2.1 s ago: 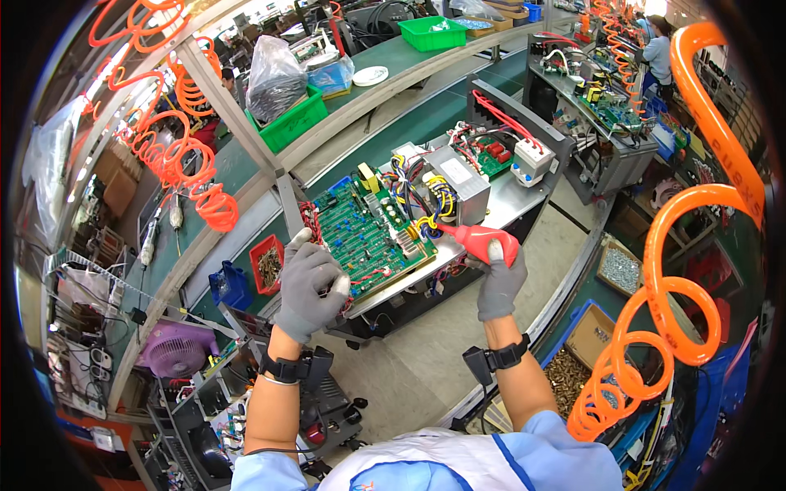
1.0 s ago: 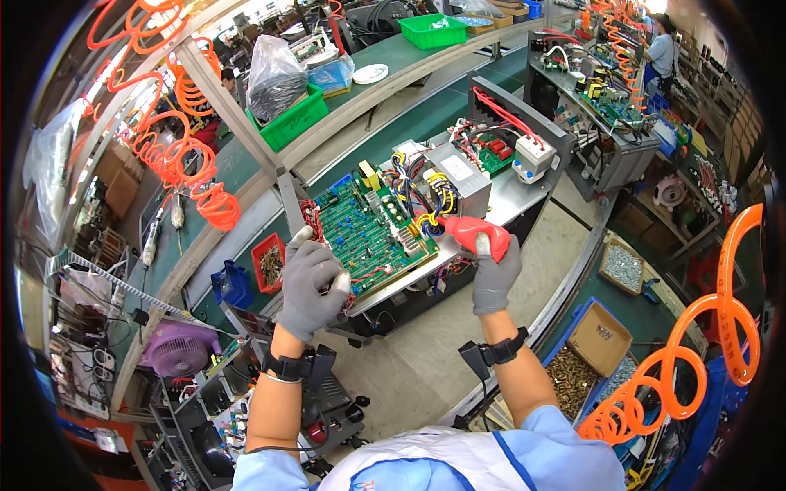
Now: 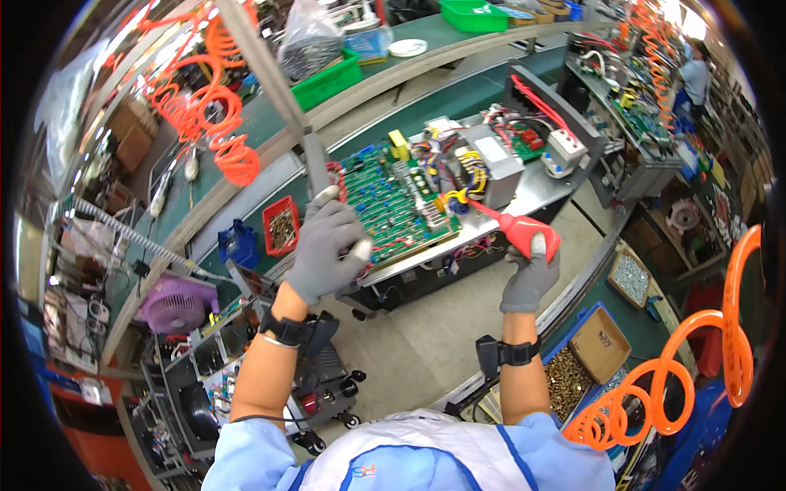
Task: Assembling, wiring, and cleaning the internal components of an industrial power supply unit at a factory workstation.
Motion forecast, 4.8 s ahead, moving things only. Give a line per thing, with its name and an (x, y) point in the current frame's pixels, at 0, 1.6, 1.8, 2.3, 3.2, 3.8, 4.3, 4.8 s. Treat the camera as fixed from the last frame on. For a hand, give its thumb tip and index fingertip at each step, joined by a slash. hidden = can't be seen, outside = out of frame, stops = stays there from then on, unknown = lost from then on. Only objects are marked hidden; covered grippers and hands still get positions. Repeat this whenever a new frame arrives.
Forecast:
red squeeze bottle with long nozzle: (526, 234) (406, 261) (410, 257) (418, 247) (425, 230) (383, 168) (364, 160) (365, 164)
left hand: (363, 244)/(360, 241) (352, 241)/(349, 237) (354, 239)/(350, 236) (349, 239)/(345, 236) (350, 244)/(348, 244) (345, 203)/(347, 196) (327, 197)/(318, 193) (321, 170)/(326, 167)
right hand: (540, 233)/(535, 231) (398, 262)/(421, 256) (402, 258)/(425, 254) (415, 244)/(431, 247) (421, 229)/(430, 219) (380, 176)/(400, 153) (359, 173)/(385, 152) (362, 175)/(384, 155)

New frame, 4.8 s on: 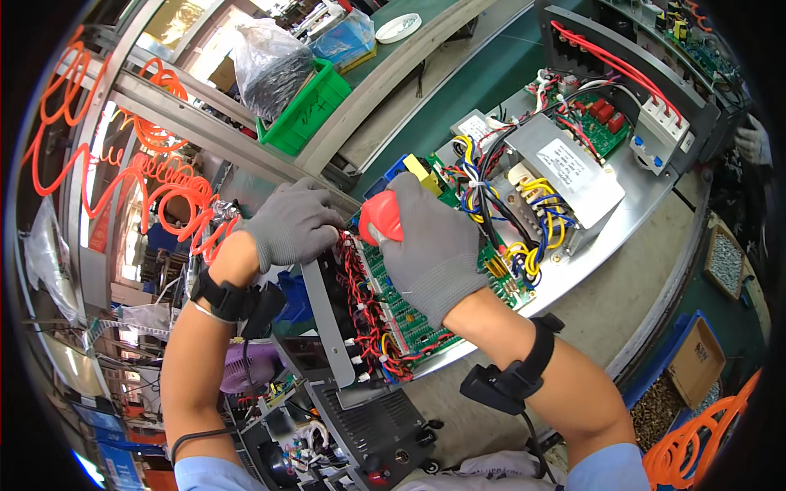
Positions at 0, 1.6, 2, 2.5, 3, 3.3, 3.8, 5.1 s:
red squeeze bottle with long nozzle: (381, 217) (401, 240) (413, 251) (427, 271) (449, 290) (459, 295) (585, 315) hidden
open power supply chassis with circuit boards: (507, 221) (498, 221) (496, 217) (497, 216) (500, 212) (498, 207) (503, 272) (521, 258)
left hand: (330, 234)/(340, 221) (339, 250)/(343, 236) (341, 249)/(344, 236) (344, 248)/(340, 236) (345, 245)/(339, 236) (341, 234)/(342, 222) (318, 329)/(333, 277) (365, 291)/(377, 272)
right hand: (381, 232)/(403, 196) (397, 250)/(420, 226) (408, 266)/(429, 234) (419, 289)/(443, 256) (443, 310)/(467, 280) (453, 318)/(480, 284) (618, 328)/(603, 317) (670, 430)/(660, 424)

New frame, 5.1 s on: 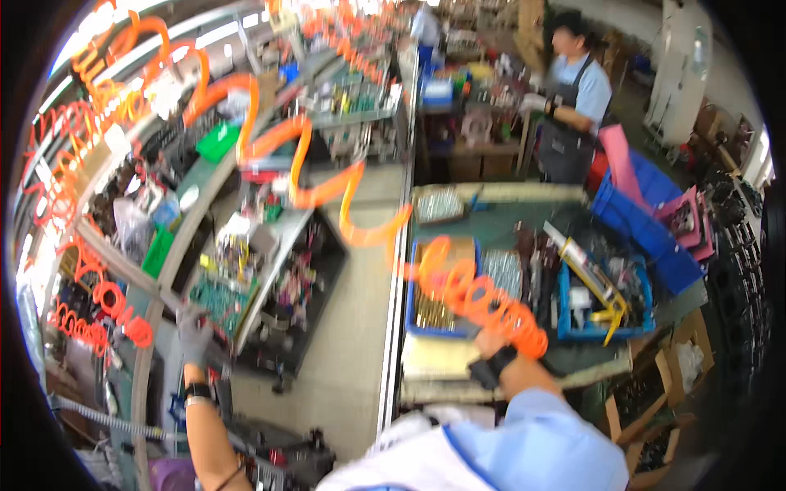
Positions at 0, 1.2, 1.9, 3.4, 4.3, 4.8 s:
red squeeze bottle with long nozzle: hidden hidden (429, 303) (394, 289) (430, 304) (425, 297)
left hand: (205, 326)/(206, 313) (208, 340)/(202, 323) (207, 333)/(201, 322) (204, 320)/(202, 317) (198, 305)/(195, 302) (202, 306)/(198, 305)
right hand: (493, 307)/(481, 313) (467, 314)/(461, 320) (452, 313)/(446, 317) (320, 188)/(328, 180) (454, 318)/(456, 298) (449, 310)/(458, 293)

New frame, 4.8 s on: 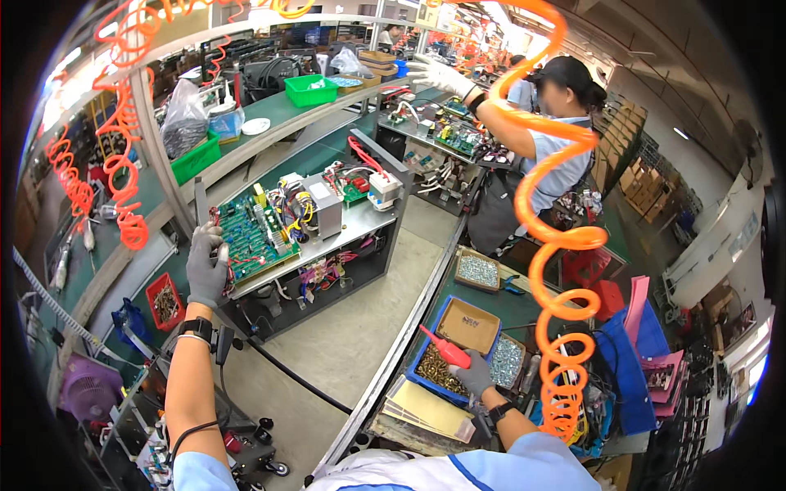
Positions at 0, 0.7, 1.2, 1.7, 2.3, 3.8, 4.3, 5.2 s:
red squeeze bottle with long nozzle: (451, 352) (361, 295) (359, 285) (360, 282) (358, 288) (263, 312) (281, 326) (294, 337)
open power supply chassis with circuit boards: (298, 230) (295, 231) (296, 231) (293, 228) (294, 230) (270, 248) (269, 257) (283, 252)
right hand: (449, 367)/(461, 355) (359, 296)/(363, 299) (345, 283)/(350, 287) (345, 281)/(351, 291) (343, 287)/(352, 298) (290, 324)/(291, 316) (294, 334)/(304, 337) (296, 340)/(305, 346)

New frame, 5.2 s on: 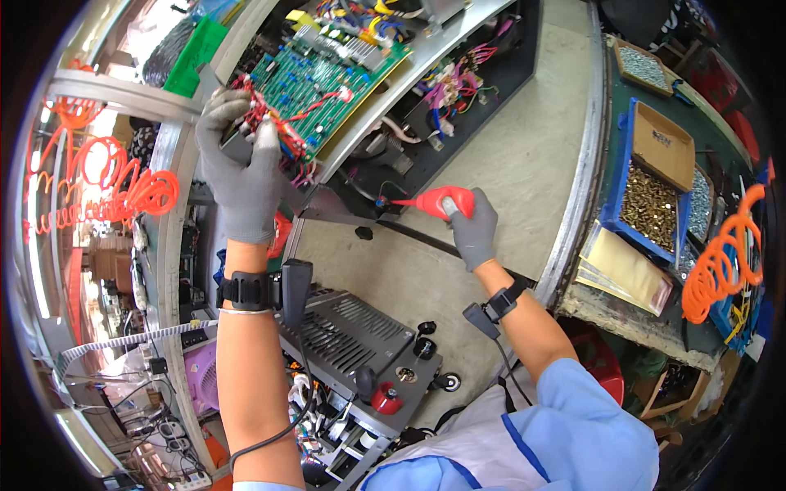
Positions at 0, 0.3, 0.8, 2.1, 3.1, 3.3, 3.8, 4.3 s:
red squeeze bottle with long nozzle: (443, 203) (482, 196) (557, 148) (565, 4) outside outside outside outside
open power supply chassis with circuit boards: (375, 71) (388, 56) (384, 52) (386, 39) (383, 35) (375, 27) (375, 22) (374, 16)
left hand: (263, 123)/(243, 105) (256, 133)/(238, 116) (252, 113)/(243, 124) (272, 105)/(263, 116) (258, 133)/(255, 150) (254, 140)/(250, 159) (259, 139)/(254, 160) (258, 135)/(252, 157)
right hand: (443, 201)/(457, 205) (495, 188)/(491, 190) (579, 140)/(567, 139) outside outside outside outside outside

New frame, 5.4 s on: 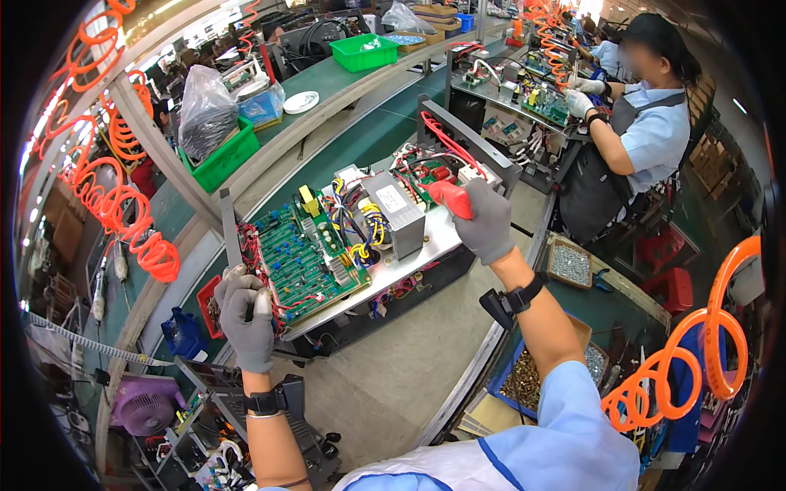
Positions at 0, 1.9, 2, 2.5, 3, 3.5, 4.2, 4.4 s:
red squeeze bottle with long nozzle: (450, 198) (466, 274) (462, 275) (510, 310) (547, 371) (534, 370) stops
open power supply chassis with circuit boards: (366, 238) (358, 252) (359, 251) (367, 254) (363, 245) (361, 253) (365, 242) (382, 232)
left hand: (264, 293)/(258, 304) (274, 285)/(267, 295) (274, 284)/(267, 295) (271, 288)/(266, 297) (264, 270)/(261, 275) (273, 278)/(269, 288) (271, 294)/(265, 289) (204, 317)/(206, 288)
right hand: (455, 203)/(464, 195) (497, 257)/(485, 252) (488, 259)/(480, 253) (535, 293)/(521, 293) (564, 365)/(556, 369) (547, 321)/(547, 310) (488, 213)/(496, 197) (497, 209)/(503, 198)

